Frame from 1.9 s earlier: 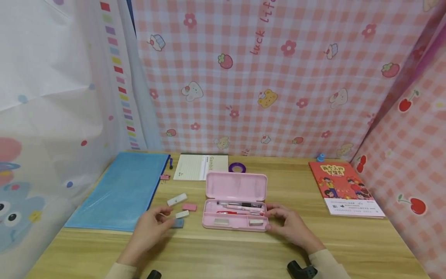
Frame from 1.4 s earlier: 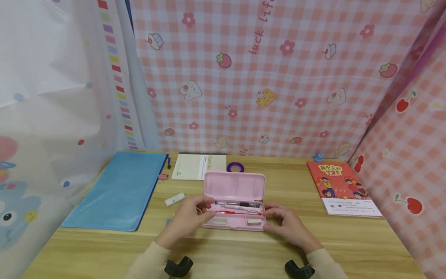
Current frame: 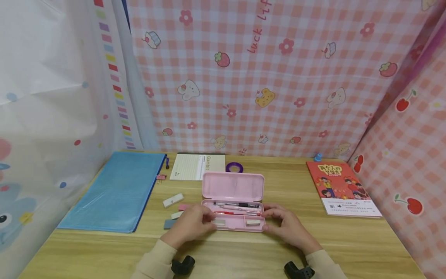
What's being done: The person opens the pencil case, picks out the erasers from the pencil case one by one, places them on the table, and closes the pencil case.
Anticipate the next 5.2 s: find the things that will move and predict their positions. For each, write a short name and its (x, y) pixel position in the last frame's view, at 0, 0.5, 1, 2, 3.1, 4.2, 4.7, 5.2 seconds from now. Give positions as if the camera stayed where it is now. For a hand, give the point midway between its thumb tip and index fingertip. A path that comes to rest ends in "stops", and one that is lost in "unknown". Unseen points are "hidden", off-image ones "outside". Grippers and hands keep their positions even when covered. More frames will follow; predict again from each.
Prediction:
light gray eraser: (219, 222) (222, 223) (225, 223) (226, 223) (210, 203) (162, 209) (163, 212) (166, 212)
left hand: (215, 219) (217, 219) (220, 216) (219, 218) (204, 199) (159, 200) (161, 204) (164, 204)

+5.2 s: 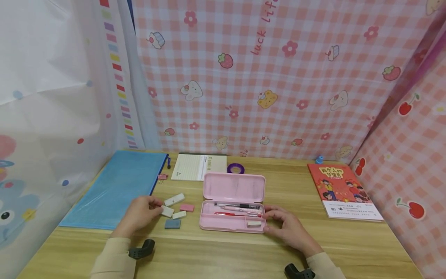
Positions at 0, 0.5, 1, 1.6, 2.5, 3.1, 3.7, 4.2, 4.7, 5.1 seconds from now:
small white eraser: (254, 224) (254, 224) (254, 224) (254, 224) (256, 224) (249, 218) (185, 229) (161, 240) (164, 236) (165, 232)
left hand: (166, 204) (165, 203) (194, 200) (248, 219) (253, 220) (243, 214) (184, 222) (161, 231) (166, 230) (166, 228)

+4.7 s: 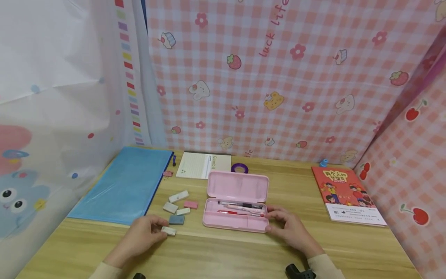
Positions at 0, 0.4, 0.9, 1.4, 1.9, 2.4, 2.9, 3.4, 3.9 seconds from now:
left hand: (171, 225) (171, 224) (171, 216) (194, 191) (211, 186) (209, 185) (210, 197) (216, 204) (217, 205)
right hand: (262, 219) (262, 219) (262, 219) (269, 196) (264, 186) (263, 187) (258, 206) (254, 213) (254, 212)

